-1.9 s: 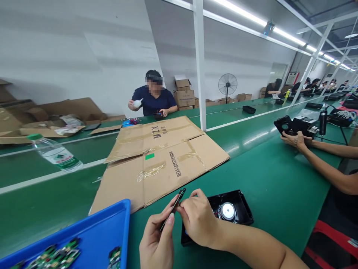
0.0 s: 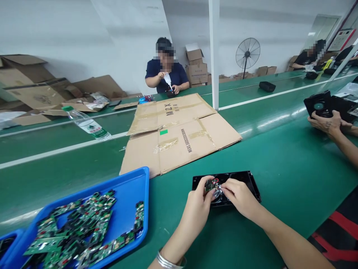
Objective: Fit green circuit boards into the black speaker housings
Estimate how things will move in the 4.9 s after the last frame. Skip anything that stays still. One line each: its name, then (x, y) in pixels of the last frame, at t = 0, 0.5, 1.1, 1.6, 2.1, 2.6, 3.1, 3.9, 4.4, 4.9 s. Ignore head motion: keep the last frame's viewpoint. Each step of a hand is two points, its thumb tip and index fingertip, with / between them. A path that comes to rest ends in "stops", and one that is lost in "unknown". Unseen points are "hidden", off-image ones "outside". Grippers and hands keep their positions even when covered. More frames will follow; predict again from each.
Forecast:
left hand: (214, 189)/(215, 180) (214, 191)/(216, 181) (216, 195)/(221, 185) (214, 195)/(222, 191) (212, 196)/(216, 190) (210, 186)/(210, 179) (213, 187)/(212, 176) (217, 190)/(217, 180) unknown
right hand: (223, 187)/(219, 193) (226, 183)/(224, 191) (223, 193)/(225, 202) (221, 195)/(219, 192) (225, 189)/(219, 180) (228, 180)/(225, 179) (223, 191)/(221, 195) (219, 192)/(221, 197) (215, 193)/(216, 185) (227, 182)/(227, 175)

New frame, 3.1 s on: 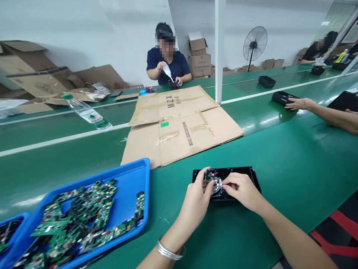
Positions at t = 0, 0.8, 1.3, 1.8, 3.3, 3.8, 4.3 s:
right hand: (224, 185)/(221, 189) (220, 186)/(221, 190) (215, 187)/(217, 179) (227, 176)/(228, 170) (346, 206)/(343, 191) unknown

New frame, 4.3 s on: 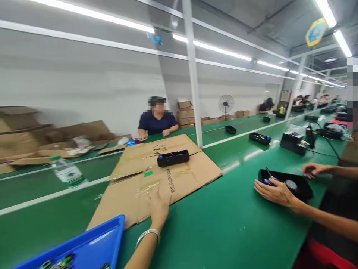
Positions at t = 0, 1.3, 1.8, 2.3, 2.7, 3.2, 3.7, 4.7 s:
black speaker housing: (173, 158) hidden hidden (189, 217) (207, 239) (211, 237) stops
green circuit board: outside outside outside outside outside outside outside (149, 240)
right hand: (272, 180)/(269, 180) (297, 153)/(288, 153) (267, 176)/(268, 173) (244, 263)/(239, 227) (250, 249)/(247, 227) outside (161, 240)/(163, 233) (169, 233)/(171, 243)

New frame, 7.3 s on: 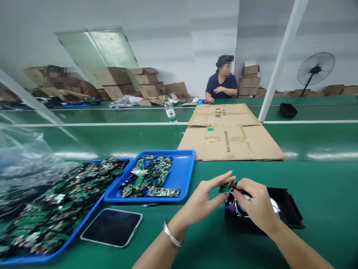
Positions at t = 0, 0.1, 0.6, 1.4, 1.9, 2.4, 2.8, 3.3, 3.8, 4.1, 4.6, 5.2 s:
green circuit board: (228, 187) (229, 187) (229, 190) (249, 201) (242, 189) (244, 189) (243, 186) (243, 186) (245, 188) (246, 188) (247, 192) (247, 191)
left hand: (228, 193)/(233, 171) (229, 196)/(236, 179) (232, 200)/(238, 190) (260, 210)/(259, 198) (248, 190)/(244, 189) (250, 191)/(245, 190) (249, 189)/(244, 187) (249, 190)/(244, 187) (249, 194)/(249, 194) (250, 195)/(249, 198) (248, 195)/(251, 200) (248, 195)/(252, 199)
right hand: (233, 188)/(230, 193) (234, 189)/(231, 194) (233, 192)/(232, 200) (273, 202)/(269, 200) (267, 194)/(262, 195) (255, 202)/(252, 202) (255, 199)/(254, 194) (255, 199)/(254, 200) (252, 200)/(250, 208) (253, 201)/(253, 211) (252, 201)/(253, 207) (251, 200)/(251, 203)

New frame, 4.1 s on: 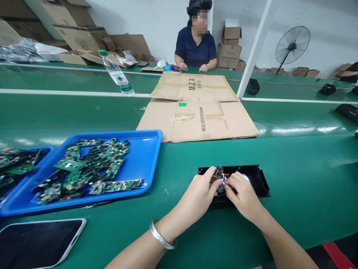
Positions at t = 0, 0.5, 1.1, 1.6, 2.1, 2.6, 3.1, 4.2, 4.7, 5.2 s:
black speaker housing: (234, 184) (234, 184) (234, 184) (234, 184) (234, 184) (234, 184) (234, 184) (232, 184) (231, 186) (289, 160)
green circuit board: (219, 173) (220, 177) (220, 175) (214, 170) (220, 171) (220, 172) (226, 179) (213, 175) (215, 176) (278, 140)
left hand: (223, 180)/(221, 182) (221, 180)/(224, 184) (221, 180)/(225, 183) (221, 175)/(218, 173) (222, 180)/(221, 179) (222, 180)/(223, 181) (220, 184)/(227, 184) (219, 178)/(218, 164) (216, 167)/(211, 175) (213, 163)/(208, 163)
right hand: (226, 184)/(226, 193) (224, 184)/(225, 189) (224, 183)/(224, 185) (235, 174)/(234, 169) (227, 183)/(226, 186) (227, 183)/(226, 188) (224, 185)/(224, 178) (248, 169)/(244, 166) (226, 209)/(222, 173) (273, 164)/(287, 147)

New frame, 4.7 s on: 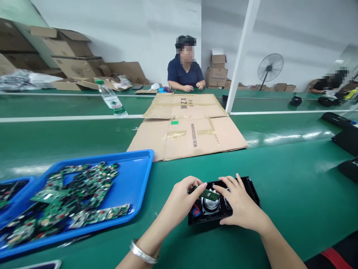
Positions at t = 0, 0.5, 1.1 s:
black speaker housing: (223, 202) (275, 168) (271, 169)
green circuit board: (205, 193) (264, 150) hidden
left hand: (205, 183)/(201, 192) (204, 180)/(200, 180) (173, 185)/(176, 183)
right hand: (219, 228)/(213, 189) (262, 173)/(272, 156) (203, 182)/(203, 173)

